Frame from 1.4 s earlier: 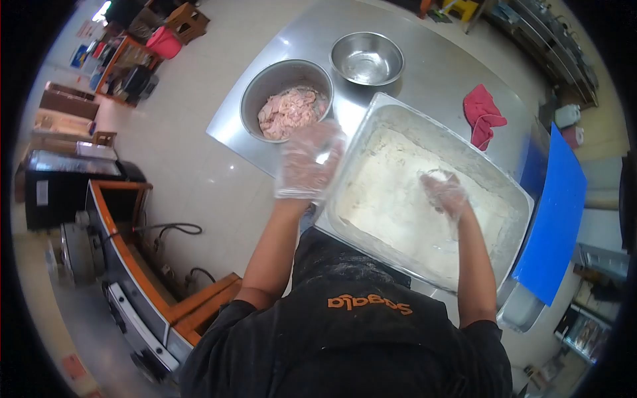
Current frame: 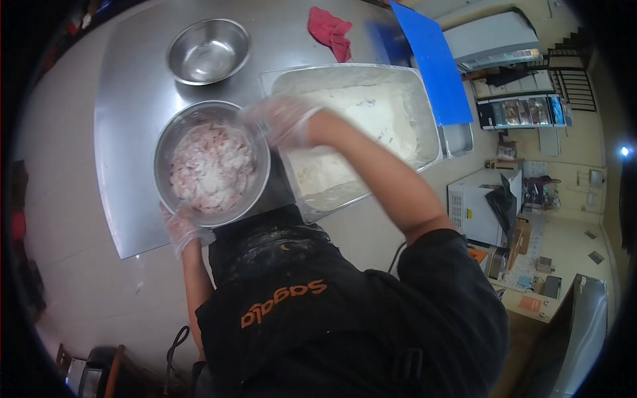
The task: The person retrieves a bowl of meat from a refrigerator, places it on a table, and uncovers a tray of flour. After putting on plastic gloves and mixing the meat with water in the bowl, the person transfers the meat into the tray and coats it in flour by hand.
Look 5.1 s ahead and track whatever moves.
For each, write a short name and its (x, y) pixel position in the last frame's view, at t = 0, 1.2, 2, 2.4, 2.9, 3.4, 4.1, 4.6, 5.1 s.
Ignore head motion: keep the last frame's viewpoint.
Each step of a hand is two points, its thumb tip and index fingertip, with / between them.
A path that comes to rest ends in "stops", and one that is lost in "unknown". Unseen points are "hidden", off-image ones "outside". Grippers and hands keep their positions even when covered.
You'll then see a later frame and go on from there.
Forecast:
large deep metal mixing bowl: (212, 164) (200, 163) (205, 159) (210, 162) (202, 171) (202, 173) (201, 168) (200, 163) (193, 164)
raw pink meat pieces: (212, 167) (209, 162) (209, 163) (211, 170) (208, 183) (206, 176) (207, 166) (213, 185) (209, 178)
left hand: (184, 204)/(171, 197) (184, 210)/(183, 205) (183, 205)/(185, 209) (198, 208)/(189, 208) (187, 213)/(163, 194) (196, 205)/(160, 191) (182, 204)/(157, 185) (175, 198)/(156, 180) (170, 200)/(149, 178)
right hand: (280, 129)/(261, 118) (368, 191)/(360, 180) (346, 146)/(346, 132) (255, 134)/(243, 108) (192, 173)/(184, 151) (206, 171)/(194, 139) (204, 166)/(196, 137) (191, 196)/(185, 167) (164, 178)/(171, 164)

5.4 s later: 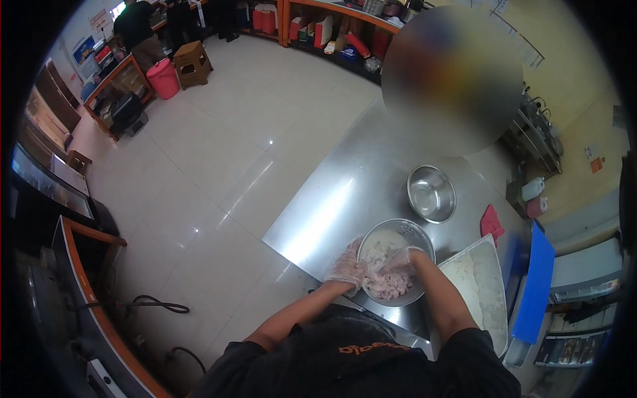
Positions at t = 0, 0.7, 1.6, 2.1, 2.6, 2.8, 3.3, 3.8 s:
large deep metal mixing bowl: (395, 262) (394, 258) (382, 257) (364, 251) (383, 256) (388, 258) stops
small shiny steel bowl: (431, 194) (431, 194) (431, 194) (431, 194) (431, 194) (431, 194) (430, 194) (463, 180)
raw pink meat pieces: (387, 277) (385, 262) (377, 261) (364, 256) (378, 261) stops
left hand: (363, 261)/(360, 237) (362, 257)/(359, 235) (353, 255)/(347, 244) (336, 249)/(331, 247) (352, 257)/(345, 251) (360, 258)/(354, 245) (356, 258)/(355, 233) (358, 257)/(354, 237)
right hand: (381, 268)/(378, 260) (393, 273)/(398, 244) (470, 326)/(475, 316) (445, 328)/(451, 320) (472, 287)/(473, 282) (422, 266)/(421, 255) (439, 219)/(437, 224) (465, 208)/(461, 207)

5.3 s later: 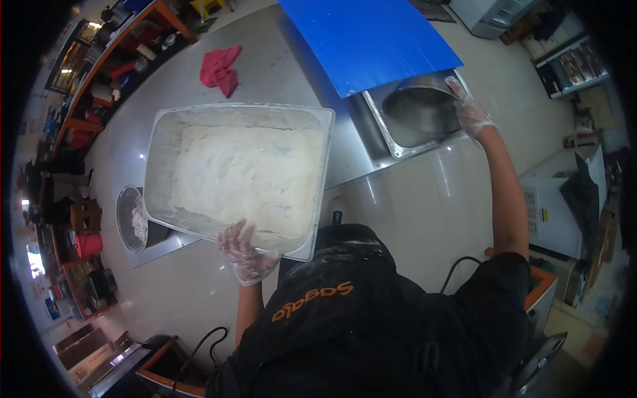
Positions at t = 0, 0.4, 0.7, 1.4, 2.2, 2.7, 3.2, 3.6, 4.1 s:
small shiny steel bowl: (422, 111) (433, 92) (450, 86) (454, 102) (434, 107) (434, 104) (443, 105) (430, 104) (437, 106)
rectangular metal tray of flour: (239, 177) (238, 177) (239, 176) (238, 157) stops
left hand: (282, 251)/(253, 225) (284, 253)/(253, 227) (283, 254)/(254, 227) (287, 220)/(266, 202) (233, 266)/(226, 266) (265, 282)/(264, 285) (264, 278)/(265, 278) (266, 280)/(267, 283) (261, 283)/(265, 284)
right hand: (464, 108)/(451, 82) (466, 107)/(466, 98) (478, 105)/(480, 108) (483, 105)/(484, 108) (460, 106)/(459, 106) (465, 111)/(468, 111) (472, 94)/(466, 98) (458, 97)/(458, 100) (470, 116)/(471, 116)

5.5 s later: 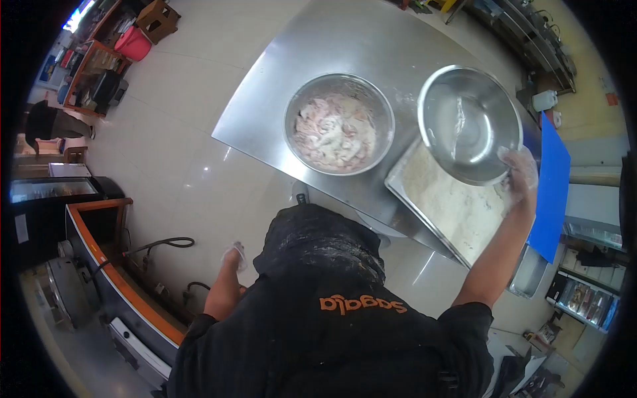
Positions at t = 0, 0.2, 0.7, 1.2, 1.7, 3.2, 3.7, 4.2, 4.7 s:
large deep metal mixing bowl: (339, 124) (339, 124) (339, 124) (339, 124) (339, 124) (305, 127) (306, 123) (303, 121) (302, 118)
small shiny steel bowl: (470, 124) (419, 104) (395, 94) (394, 93) (414, 75) (393, 75) stops
raw pink meat pieces: (333, 131) (333, 131) (333, 131) (333, 131) (333, 131) (296, 123) (308, 127) (298, 119) (302, 138)
left hand: (239, 240)/(243, 243) (231, 234)/(235, 239) (226, 200)/(228, 206) (230, 217)/(234, 224) (213, 169)/(214, 172) (266, 101)/(275, 86) (265, 98)/(274, 81) (256, 97)/(264, 78) (255, 100)/(260, 82)
right hand: (509, 152)/(508, 146) (459, 123)/(461, 119) (429, 103)/(436, 98) (431, 106)/(438, 97) (450, 88)/(453, 94) (275, 118)/(291, 100) (275, 126)/(289, 114) (282, 123)/(293, 107) (284, 124)/(291, 116)

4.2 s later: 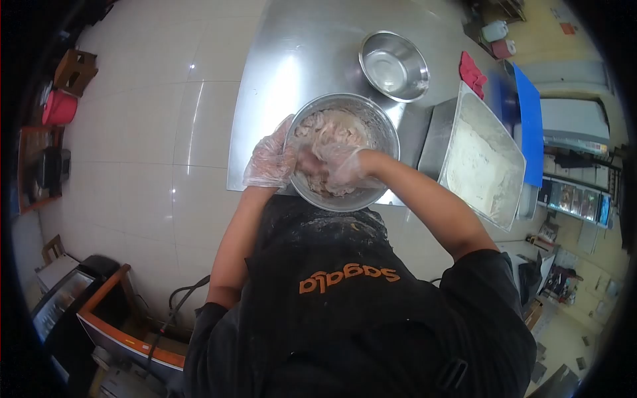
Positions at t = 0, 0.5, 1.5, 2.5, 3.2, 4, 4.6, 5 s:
small shiny steel bowl: (393, 67) (393, 67) (393, 67) (392, 55) (369, 43) (342, 67) (339, 71) (338, 73)
raw pink meat pieces: (330, 147) (335, 163) (338, 147) (320, 144) (339, 156) stops
left hand: (291, 144)/(290, 118) (288, 147)/(284, 122) (312, 128)/(309, 111) (370, 64)/(373, 66) (335, 66)/(330, 67) (307, 106)/(304, 105) (307, 104)/(296, 96) (308, 103)/(297, 101)
right hand: (326, 163)/(328, 140) (322, 159)/(314, 142) (325, 171)/(319, 156) (333, 169)/(331, 137) (386, 178)/(372, 136) (385, 173)/(374, 133) (382, 170)/(370, 130) (378, 164)/(368, 130)

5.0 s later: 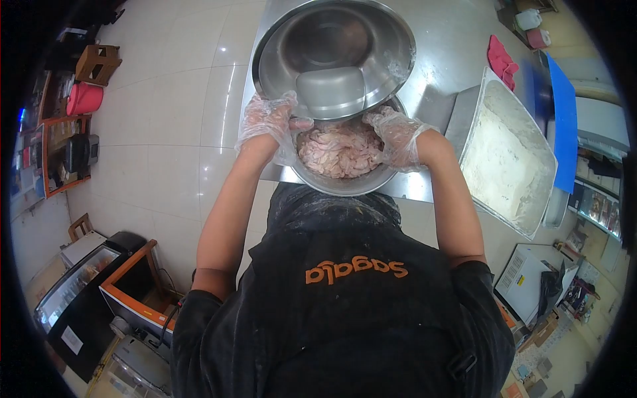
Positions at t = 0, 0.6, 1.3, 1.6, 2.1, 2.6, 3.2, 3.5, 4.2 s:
large deep metal mixing bowl: (346, 146) (346, 146) (346, 127) (351, 129) (349, 126) (349, 128) (351, 130) stops
small shiny steel bowl: (333, 59) (293, 24) (297, 45) stops
raw pink meat pieces: (340, 150) (340, 132) (339, 144) (348, 142) (341, 137) (343, 146) (343, 134) (346, 147) (344, 146)
left hand: (295, 94)/(289, 91) (271, 56)/(271, 56) (294, 119)/(280, 101) (301, 137)/(283, 108) (298, 134)/(283, 108) (298, 139)/(281, 111) (298, 124)/(289, 106) (297, 122)/(288, 108) (307, 123)/(292, 106)
right hand: (380, 158)/(373, 119) (325, 153)/(323, 134) (315, 134)/(322, 114) (336, 161)/(320, 143) (329, 150)/(325, 130) (333, 147)/(336, 142) (330, 131)/(334, 120) (327, 150)/(329, 132) (317, 139)/(315, 127)

